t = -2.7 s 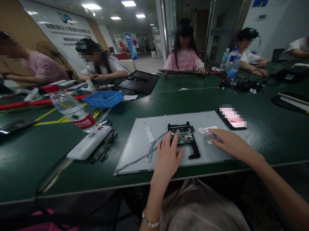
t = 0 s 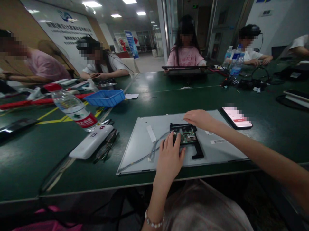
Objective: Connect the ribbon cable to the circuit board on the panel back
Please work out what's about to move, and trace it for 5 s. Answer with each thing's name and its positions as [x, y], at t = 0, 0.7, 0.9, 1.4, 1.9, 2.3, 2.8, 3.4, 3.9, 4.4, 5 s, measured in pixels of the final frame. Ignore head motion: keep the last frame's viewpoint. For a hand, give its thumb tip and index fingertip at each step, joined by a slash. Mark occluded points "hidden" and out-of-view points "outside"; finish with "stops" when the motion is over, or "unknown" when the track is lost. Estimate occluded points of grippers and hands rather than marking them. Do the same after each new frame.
long white tape strip: [152, 133] [152, 133] [152, 133] [152, 133] [152, 133] [152, 133] [152, 133] [152, 133] [152, 133] [152, 133] [157, 145]
small white tape piece: [184, 120] [177, 122] stops
small white tape piece: [208, 133] [208, 133] [208, 133] [213, 129] [214, 128] [212, 129] [210, 129] [199, 136] stops
left hand: [183, 148]/[181, 135] [183, 148]/[181, 135] [183, 148]/[181, 134] [183, 148]/[180, 134] [183, 148]/[181, 135] [183, 148]/[181, 135] [183, 148]/[181, 135] [184, 147]/[183, 133] [186, 149]/[187, 136] [152, 141]/[153, 134] [155, 148]/[157, 148]
right hand: [186, 120]/[184, 121] [184, 123]/[181, 122] [201, 123]/[197, 120] [215, 130]/[209, 127] [214, 131]/[209, 128] [215, 132]/[210, 130] [214, 132]/[208, 130] [203, 138]/[199, 138] [203, 142]/[197, 140] [205, 142]/[199, 139] [206, 142]/[201, 138]

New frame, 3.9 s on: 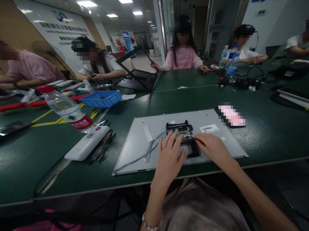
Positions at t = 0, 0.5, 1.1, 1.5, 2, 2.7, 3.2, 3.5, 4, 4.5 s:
long white tape strip: [147, 133] [148, 133] [153, 146] [153, 149] [153, 147] [153, 148] [153, 148] [152, 147] stops
left hand: [181, 149]/[182, 136] [148, 142]/[149, 135] [151, 148]/[153, 148] [151, 147]/[152, 143] [151, 151]/[150, 140] [153, 148]/[151, 141] [149, 146]/[150, 138] [147, 144]/[149, 136] [144, 142]/[144, 132] [155, 157]/[156, 151]
right hand: [198, 141]/[193, 139] [200, 141]/[194, 138] [201, 141]/[196, 138] [202, 140]/[196, 136] [154, 174]/[153, 154] [155, 182]/[154, 159] [158, 175]/[155, 160] [161, 172]/[154, 161] [164, 163]/[157, 154] [201, 141]/[195, 132]

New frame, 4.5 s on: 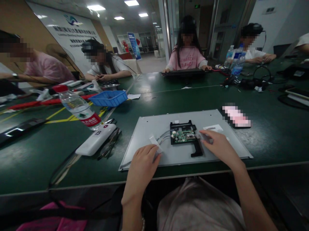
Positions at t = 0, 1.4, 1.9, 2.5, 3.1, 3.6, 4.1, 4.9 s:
small white tape piece: [177, 121] [176, 122] [177, 121] [180, 112] [183, 115] [194, 119] stops
small white tape piece: [198, 135] [206, 130] stops
left hand: [159, 155]/[160, 149] [175, 124]/[177, 121] [177, 122]/[179, 121] [177, 113]/[181, 114] [180, 118]/[183, 117] [178, 121]/[179, 123] [176, 120]/[175, 123] [176, 121]/[174, 123]
right hand: [204, 140]/[199, 132] [212, 135]/[205, 129] [210, 136]/[204, 130] [187, 117]/[181, 110] [189, 115]/[184, 116] [202, 116]/[196, 118] [198, 120]/[194, 119] [195, 119]/[193, 118]

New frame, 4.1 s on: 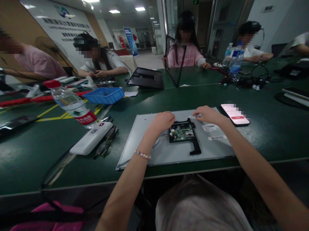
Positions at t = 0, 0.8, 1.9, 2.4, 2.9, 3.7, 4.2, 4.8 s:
small white tape piece: [192, 117] [191, 116] hidden hidden hidden [185, 120] stops
right hand: [197, 118]/[193, 117] [194, 117]/[192, 116] [186, 121]/[184, 122] [186, 121]/[185, 123] [187, 121]/[184, 123] [199, 120]/[196, 119] [209, 130]/[204, 129] [207, 129]/[205, 129]

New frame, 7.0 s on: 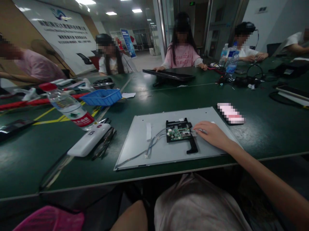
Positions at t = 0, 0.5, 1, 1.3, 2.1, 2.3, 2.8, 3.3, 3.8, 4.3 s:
long white tape strip: [149, 132] [149, 132] [149, 132] [149, 132] [154, 140] [155, 141] [155, 143] [154, 144] [153, 145] [156, 146]

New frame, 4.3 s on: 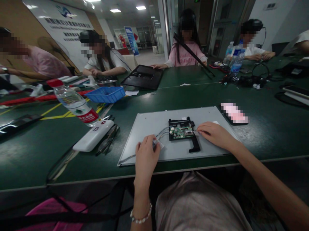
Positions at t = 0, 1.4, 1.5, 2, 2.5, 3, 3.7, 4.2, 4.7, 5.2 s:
long white tape strip: [158, 143] [159, 144] [158, 141] [156, 137] [155, 137] [155, 137] [150, 125] [143, 132] [147, 130] [146, 130]
small white tape piece: [184, 118] [184, 118] [184, 118] [184, 118] [184, 118] [192, 117] [201, 116] stops
small white tape piece: [196, 133] [196, 132] [196, 133] [204, 125] hidden hidden [205, 125] stops
left hand: [157, 144]/[158, 139] [164, 148]/[163, 143] [164, 148]/[163, 144] [164, 147]/[164, 144] [164, 148]/[164, 142] [164, 148]/[164, 141] [151, 130]/[155, 125] [147, 132]/[151, 128] [148, 134]/[152, 131] [151, 136]/[151, 135]
right hand: [202, 133]/[196, 133] [200, 136]/[195, 132] [200, 135]/[196, 134] [210, 126]/[204, 124] [193, 124]/[188, 120] [187, 119]/[183, 121] [205, 117]/[199, 116] [205, 119]/[200, 118] stops

